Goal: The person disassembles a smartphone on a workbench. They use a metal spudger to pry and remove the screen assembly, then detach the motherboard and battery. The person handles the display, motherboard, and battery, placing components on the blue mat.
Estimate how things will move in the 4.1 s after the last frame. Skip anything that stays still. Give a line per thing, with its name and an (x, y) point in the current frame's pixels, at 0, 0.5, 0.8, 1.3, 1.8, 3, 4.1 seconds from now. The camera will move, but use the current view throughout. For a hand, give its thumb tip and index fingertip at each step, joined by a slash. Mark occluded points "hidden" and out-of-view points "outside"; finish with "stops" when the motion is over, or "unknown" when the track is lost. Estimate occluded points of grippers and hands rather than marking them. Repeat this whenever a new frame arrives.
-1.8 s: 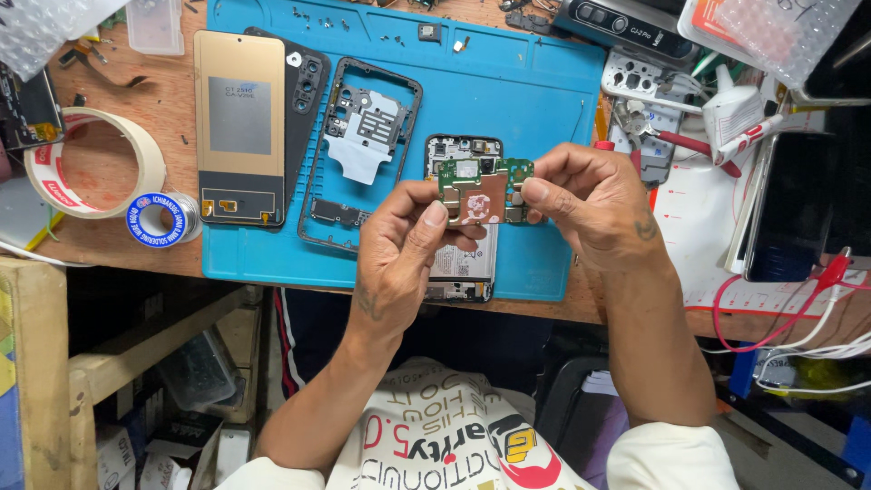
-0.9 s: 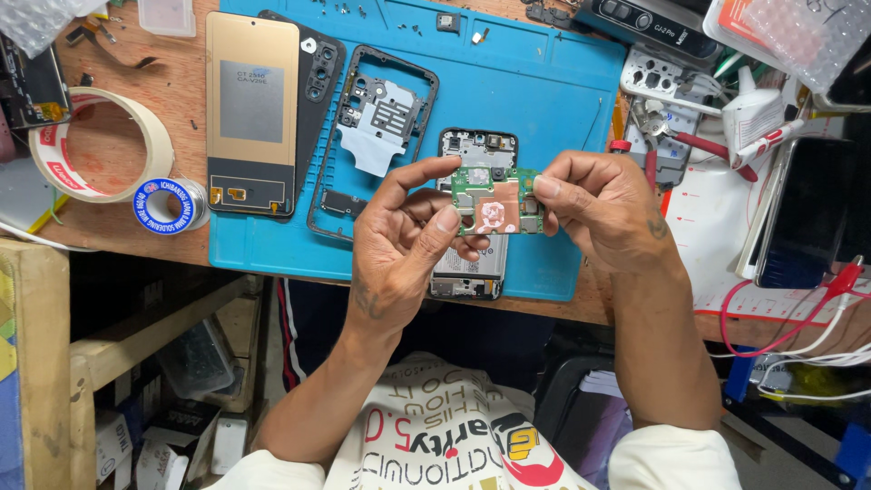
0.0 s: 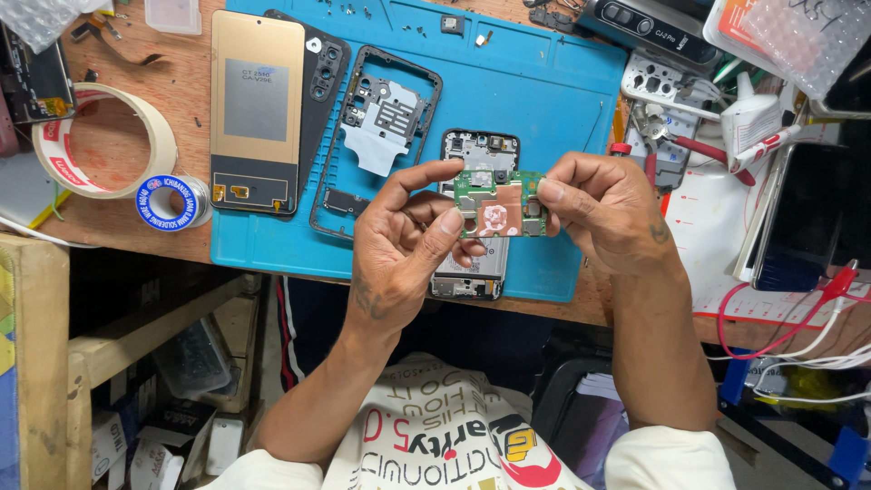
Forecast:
green motherboard with copper shield: (499, 203) (495, 205) (496, 204) (499, 207) (495, 208) (496, 203) (544, 110)
left hand: (457, 218)/(455, 170) (455, 217)/(454, 170) (454, 214)/(455, 170) (479, 243)/(465, 163) (473, 241)/(463, 165) (466, 227)/(458, 171) (439, 232)/(437, 205)
right hand: (554, 186)/(546, 197) (540, 190)/(538, 198) (539, 197)/(528, 173) (536, 199)/(529, 176) (539, 196)/(532, 183) (540, 191)/(534, 185) (583, 122)/(590, 108)

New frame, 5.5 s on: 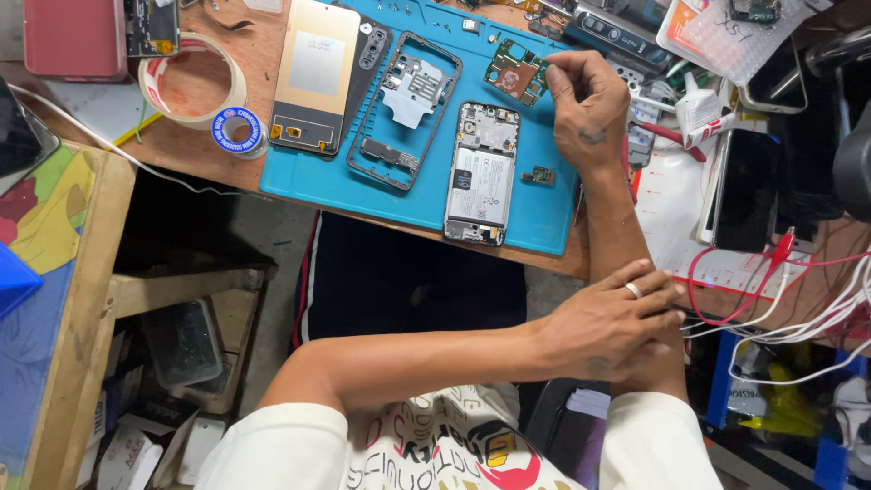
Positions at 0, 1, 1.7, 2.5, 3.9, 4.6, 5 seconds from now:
phone chassis with battery: (482, 174) (482, 174) (482, 174) (482, 174) (502, 165) (500, 168) (484, 171)
left hand: (670, 346)/(693, 303) (475, 214)/(462, 181) (469, 226)/(460, 184) (470, 236)/(440, 181) (506, 203)/(495, 170) (499, 224)/(474, 185) (455, 197)/(454, 173)
right hand: (552, 66)/(552, 63) (559, 64)/(557, 62) (556, 63)/(555, 58) (557, 69)/(559, 65) (484, 246)/(513, 206) (531, 226)/(533, 199) (499, 238)/(504, 209)

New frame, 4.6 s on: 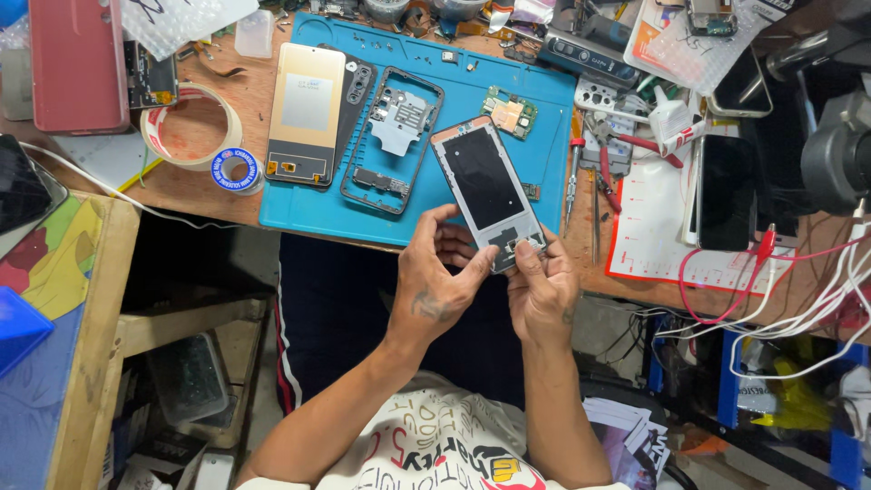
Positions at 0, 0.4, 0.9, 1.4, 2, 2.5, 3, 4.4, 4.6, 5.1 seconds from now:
phone chassis with battery: (487, 193) (473, 198) (466, 196) (458, 183) (458, 183) (458, 183) (458, 183) (412, 155) (427, 169) (490, 195)
small green sub-board: (532, 192) (532, 192) (532, 192) (526, 195) (516, 232) (509, 233) (508, 234) (518, 233) (528, 223) (530, 220)
left hand: (492, 246)/(466, 211) (448, 223)/(446, 201) (441, 216)/(436, 187) (458, 264)/(439, 189) (452, 254)/(438, 197) (453, 254)/(435, 199) (454, 254)/(432, 197) (379, 224)/(356, 194) (393, 233)/(373, 205) (484, 278)/(462, 253)
right hand: (523, 246)/(524, 220) (494, 259)/(497, 232) (489, 268)/(500, 235) (518, 208)/(529, 174) (510, 239)/(514, 218) (506, 242)/(511, 217) (502, 244)/(508, 218) (512, 239)/(518, 219) (518, 233)/(529, 206) (491, 253)/(482, 197)

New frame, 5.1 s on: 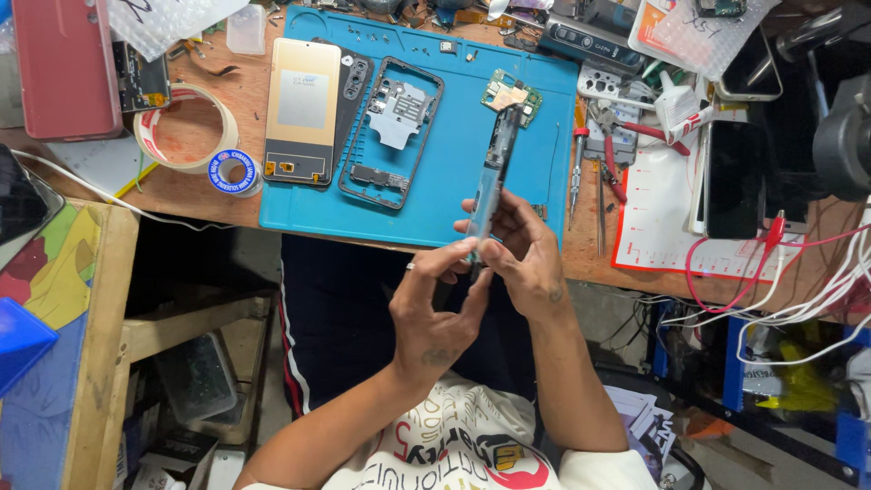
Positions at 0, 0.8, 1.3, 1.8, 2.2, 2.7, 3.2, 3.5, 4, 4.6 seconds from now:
phone chassis with battery: (491, 186) (482, 202) (474, 209) (479, 203) (479, 202) (478, 211) (483, 201) (479, 198) (473, 181) (476, 168)
left hand: (485, 271)/(463, 246) (461, 218)/(466, 221) (456, 219)/(458, 235) (461, 236)/(467, 216) (483, 251)/(474, 220) (461, 226)/(460, 223) (475, 261)/(455, 206) (467, 248)/(447, 200) (462, 248)/(440, 194) (457, 247)/(443, 206)
right hand: (492, 246)/(483, 187) (540, 222)/(483, 209) (526, 226)/(480, 216) (517, 222)/(480, 216) (513, 223)/(477, 213) (510, 232)/(476, 222) (509, 224)/(492, 197) (501, 234)/(508, 192) (482, 253)/(509, 204) (481, 245)/(500, 204)

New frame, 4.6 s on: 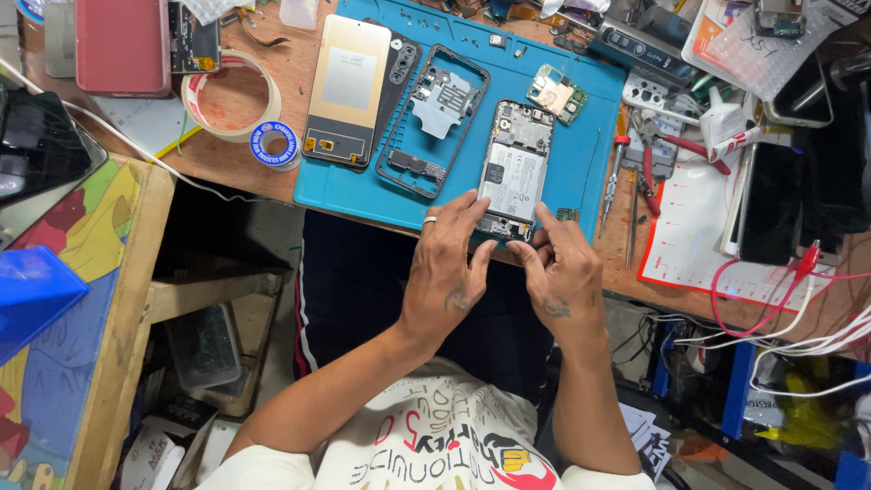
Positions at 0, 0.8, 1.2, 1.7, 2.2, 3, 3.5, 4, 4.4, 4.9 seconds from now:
left hand: (490, 244)/(482, 202) (414, 194)/(417, 175) (412, 183)/(416, 184) (405, 173)/(406, 181) (436, 236)/(415, 243) (444, 197)/(434, 193) (452, 199)/(435, 199) (378, 93)/(319, 36) (382, 104)/(313, 38) (361, 66)/(330, 54)
right hand: (513, 245)/(537, 206) (522, 236)/(539, 208) (524, 237)/(541, 211) (523, 236)/(540, 211) (525, 233)/(541, 209) (524, 235)/(540, 213) (514, 241)/(546, 204) (522, 236)/(545, 217) stops

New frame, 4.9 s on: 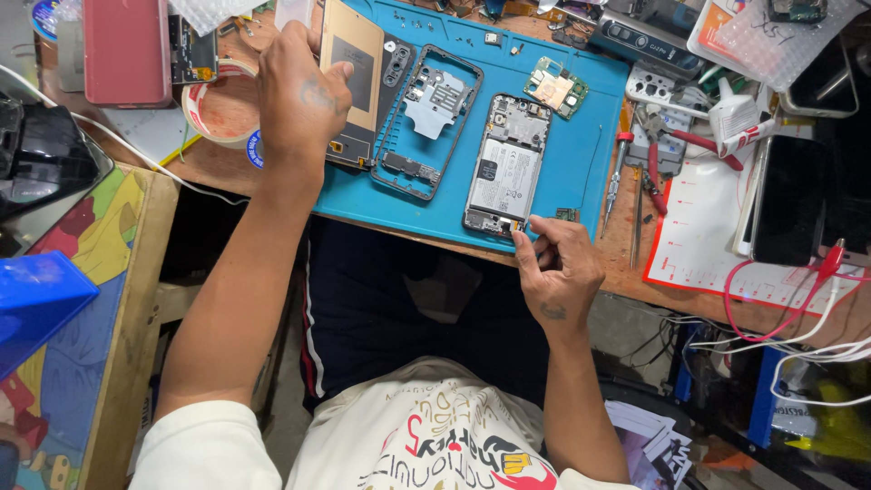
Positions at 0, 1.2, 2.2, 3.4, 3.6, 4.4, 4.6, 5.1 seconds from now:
gold-backed phone display: (351, 84) (415, 204) (423, 235) (446, 283) (447, 286) (443, 286) (436, 276) (522, 249)
left hand: (349, 68)/(317, 57) (389, 187)/(386, 179) (398, 220)/(396, 209) (434, 269)/(420, 253) (435, 271)/(422, 252) (429, 266)/(423, 251) (421, 261)/(414, 246) (508, 232)/(509, 232)
right hand: (517, 233)/(533, 220) (487, 256)/(474, 253) (479, 259)/(472, 256) (480, 210)/(479, 211) (479, 208)/(482, 214) (489, 216)/(492, 226) (502, 218)/(502, 223) (581, 291)/(516, 265)

